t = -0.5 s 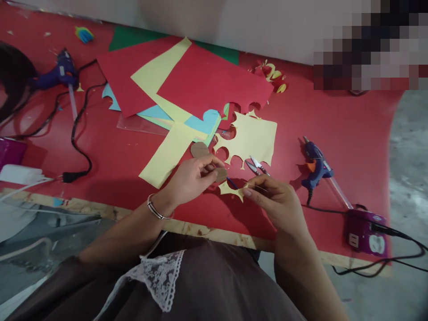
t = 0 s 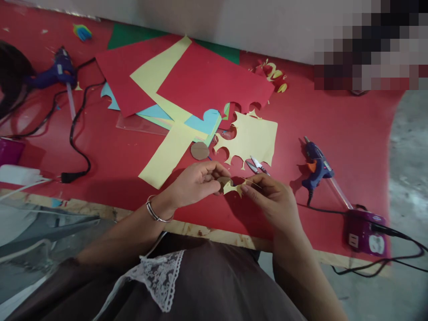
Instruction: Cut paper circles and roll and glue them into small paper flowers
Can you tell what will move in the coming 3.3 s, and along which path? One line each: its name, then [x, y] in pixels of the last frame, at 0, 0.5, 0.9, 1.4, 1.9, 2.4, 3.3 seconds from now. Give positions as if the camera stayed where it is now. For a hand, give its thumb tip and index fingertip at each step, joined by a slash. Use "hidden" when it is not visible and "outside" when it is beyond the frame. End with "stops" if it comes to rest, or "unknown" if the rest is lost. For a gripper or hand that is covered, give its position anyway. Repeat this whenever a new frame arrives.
small yellow paper scrap: [232, 188] [233, 186] [234, 188] [240, 187] [243, 189] [226, 200] [226, 200]
small brown cardboard disc: [223, 181] [221, 179] [221, 179] [222, 182] [222, 182] [219, 164] hidden
left hand: [221, 185]/[228, 180] [230, 187]/[229, 178] [231, 185]/[228, 179] [232, 188]/[231, 182] [237, 186]/[229, 180] [227, 170]/[226, 154] [231, 167]/[228, 164]

